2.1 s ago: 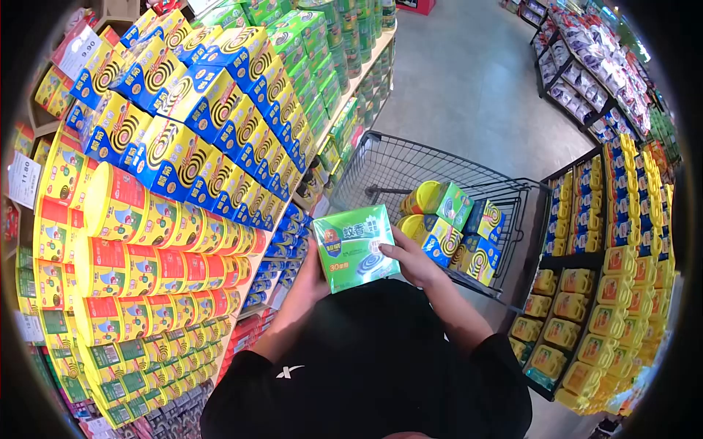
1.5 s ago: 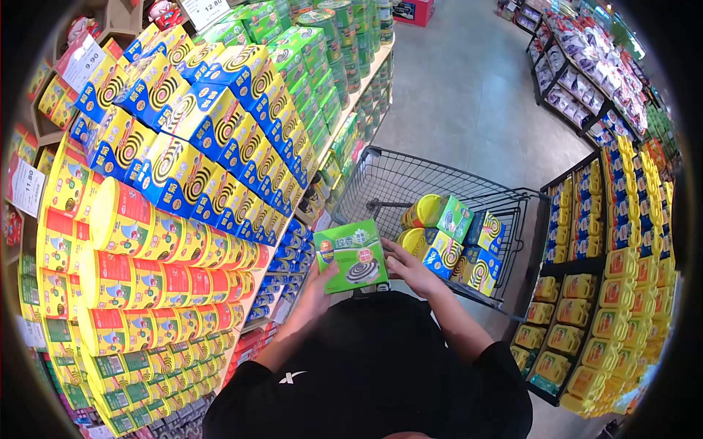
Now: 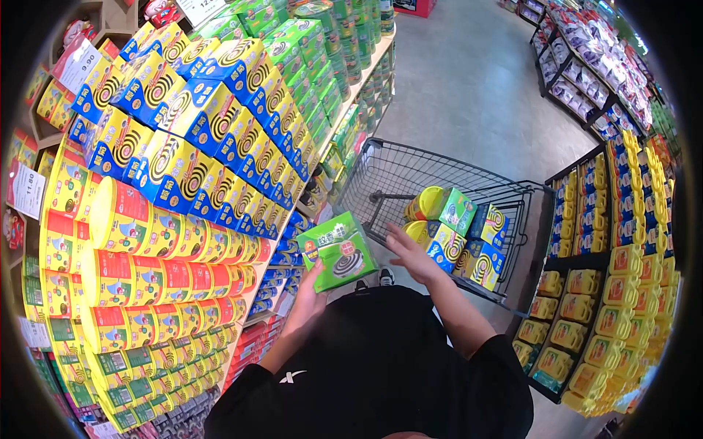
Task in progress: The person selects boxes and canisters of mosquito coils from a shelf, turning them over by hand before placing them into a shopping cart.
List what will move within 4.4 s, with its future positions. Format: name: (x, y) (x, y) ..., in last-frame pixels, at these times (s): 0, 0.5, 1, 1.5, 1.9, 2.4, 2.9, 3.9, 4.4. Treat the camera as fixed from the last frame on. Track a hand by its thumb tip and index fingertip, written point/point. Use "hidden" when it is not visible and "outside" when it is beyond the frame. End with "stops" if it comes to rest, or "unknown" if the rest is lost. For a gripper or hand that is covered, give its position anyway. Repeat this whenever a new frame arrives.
green mosquito coil box: (336, 252) (346, 254) (345, 255) (366, 249) (444, 242) (453, 241) (460, 226) stops
black wire shopping cart: (443, 219) (443, 219) (443, 219) (443, 219) (443, 219) (443, 219) (440, 216) (445, 203) (449, 191)
left hand: (318, 263)/(328, 254) (328, 264)/(322, 245) (331, 264)/(324, 246) (355, 268)/(344, 247) (354, 269)/(344, 251) (358, 267)/(351, 251) (355, 264)/(350, 250) (366, 255)/(360, 244) (367, 245)/(360, 236)
right hand: (387, 241)/(391, 226) (370, 264)/(369, 231) (385, 258)/(380, 240) (396, 258)/(389, 249) (457, 254)/(446, 253) (460, 255)/(456, 252) (448, 282)/(456, 277) (457, 262)/(462, 261) (461, 240)/(464, 239)

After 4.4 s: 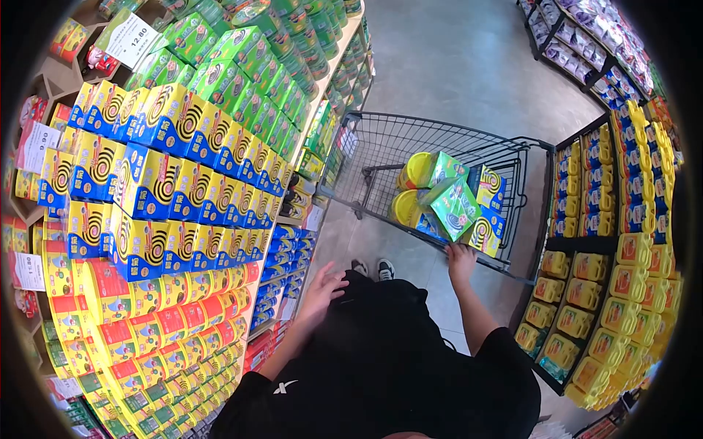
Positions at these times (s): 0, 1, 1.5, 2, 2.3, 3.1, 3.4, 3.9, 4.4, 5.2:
green mosquito coil box: (447, 171) (447, 171) (446, 163) (443, 162) (444, 165) (439, 157) (404, 115) (320, 148) (311, 140) (308, 160)
black wire shopping cart: (434, 189) (408, 137) stops
left hand: (336, 277)/(332, 264) (301, 195)/(302, 190) (292, 179)/(293, 176) (289, 182)/(289, 181) (290, 183)/(290, 183) (292, 187)/(294, 185) (317, 162)/(303, 151) (271, 148)/(260, 142) (255, 150)/(251, 147) (266, 158)/(256, 148)
right hand: (448, 248)/(452, 245) (396, 185)/(401, 181) (429, 125)/(452, 133) (416, 131)/(431, 141) (420, 133)/(431, 141) (428, 124)/(434, 132) (399, 75)/(398, 81) (298, 92)/(301, 84) (294, 152)/(292, 112) (304, 155)/(285, 106)

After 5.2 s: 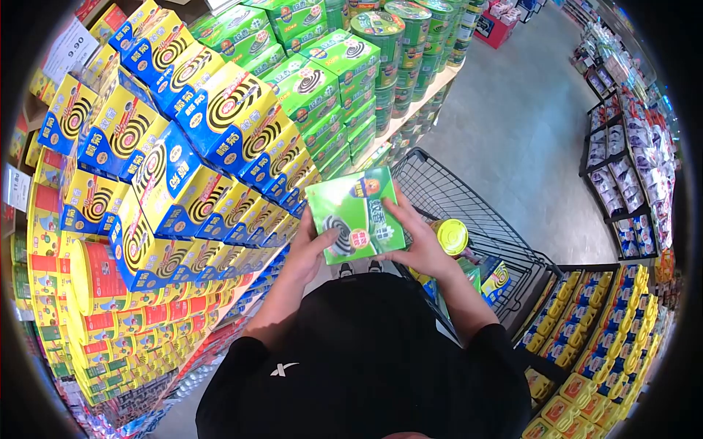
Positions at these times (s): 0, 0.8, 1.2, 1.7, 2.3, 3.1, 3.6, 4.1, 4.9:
green mosquito coil box: (356, 215) (357, 220) (351, 218) (361, 224) (362, 232) (373, 228) (364, 223) (352, 216) (375, 229)
left hand: (336, 232)/(321, 200) (318, 244)/(312, 203) (314, 241)/(305, 202) (314, 232)/(323, 210) (336, 265)/(318, 208) (346, 246)/(339, 212) (341, 226)/(341, 211) (328, 215)/(343, 217) (341, 224)/(338, 205)
right hand: (380, 257)/(385, 197) (377, 261)/(393, 186) (376, 260)/(387, 189) (381, 258)/(384, 197) (381, 258)/(408, 191) (418, 237)/(393, 223) (408, 220)/(370, 222) (401, 217)/(393, 209) (416, 217)/(393, 215)

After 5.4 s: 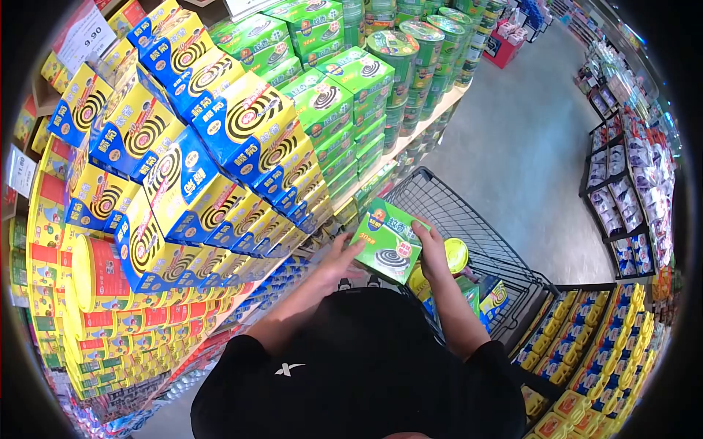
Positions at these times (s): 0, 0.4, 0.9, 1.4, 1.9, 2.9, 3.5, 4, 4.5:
green mosquito coil box: (469, 296) (469, 296) (469, 296) (469, 296) (469, 296) (461, 286) (388, 232) (376, 232) (391, 238)
green mosquito coil box: (388, 240) (385, 201) (329, 67) (303, 76) stops
left hand: (360, 241)/(352, 236) (365, 234)/(345, 211) (326, 248)/(315, 225) (315, 256)/(306, 237) (330, 253)/(324, 233) (383, 252)/(382, 237) (356, 234)/(370, 227) (353, 241)/(361, 228) (364, 236)/(362, 225)
right hand: (414, 226)/(412, 218) (411, 219)/(404, 209) (364, 48)/(356, 60) (325, 55)/(325, 63) (401, 115)/(404, 106) (455, 297)/(494, 270) (412, 240)/(432, 209) (411, 230)/(391, 224) (409, 226)/(407, 211)

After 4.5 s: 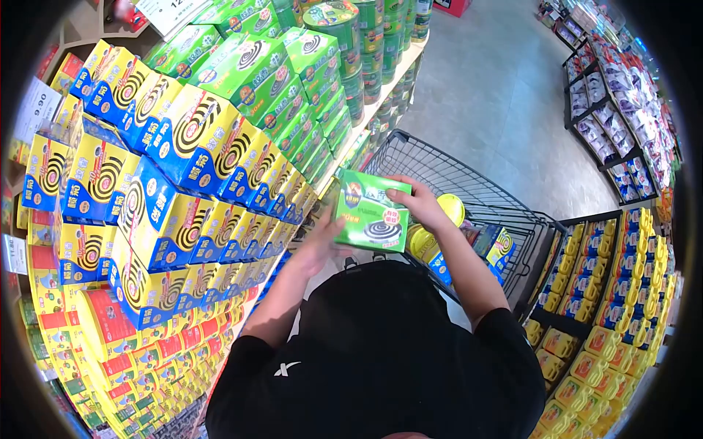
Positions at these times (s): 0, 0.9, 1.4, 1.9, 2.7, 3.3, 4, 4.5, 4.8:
green mosquito coil box: (371, 211) (376, 86) (305, 19) (287, 27) (293, 34) stops
blue and yellow mosquito coil box: (442, 264) (442, 264) (442, 264) (442, 264) (442, 264) (449, 257) stops
black wire shopping cart: (453, 215) (453, 215) (453, 215) (453, 215) (453, 215) (453, 215) (453, 215) (453, 215) (435, 232)
left hand: (343, 215)/(341, 204) (335, 222)/(314, 186) (304, 257)/(286, 235) (299, 262)/(282, 246) (352, 228)/(346, 212) (355, 234)/(349, 215) (342, 238)/(336, 219) (333, 249)/(329, 229) (332, 263)/(329, 244)
right hand: (389, 193)/(384, 178) (413, 118)/(418, 81) (332, 24)/outside (313, 25)/(297, 3) (459, 231)/(476, 218) (432, 276)/(461, 234) (425, 263)/(445, 236) (429, 278)/(439, 276) (425, 279)/(436, 275)

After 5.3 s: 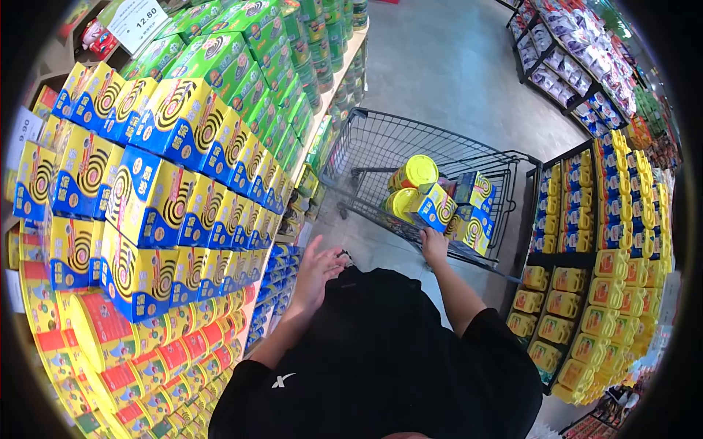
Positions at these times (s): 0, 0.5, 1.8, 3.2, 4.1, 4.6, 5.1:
blue and yellow mosquito coil box: (433, 207) (433, 207) (426, 255) (322, 278) (157, 174) (118, 212) (115, 217)
black wire shopping cart: (423, 184) (433, 209) (411, 226) stops
left hand: (329, 252)/(321, 238) (350, 311)/(340, 297) (320, 321)/(316, 303) (273, 320)/(306, 305) (259, 354)/(257, 323) (248, 364)/(243, 337) (254, 359)/(250, 333)
right hand: (421, 232)/(426, 232) (427, 255)/(430, 255) (411, 281)/(434, 247) (347, 329)/(351, 276) (141, 330)/(101, 238) (100, 287)/(72, 249) (102, 286)/(65, 232)

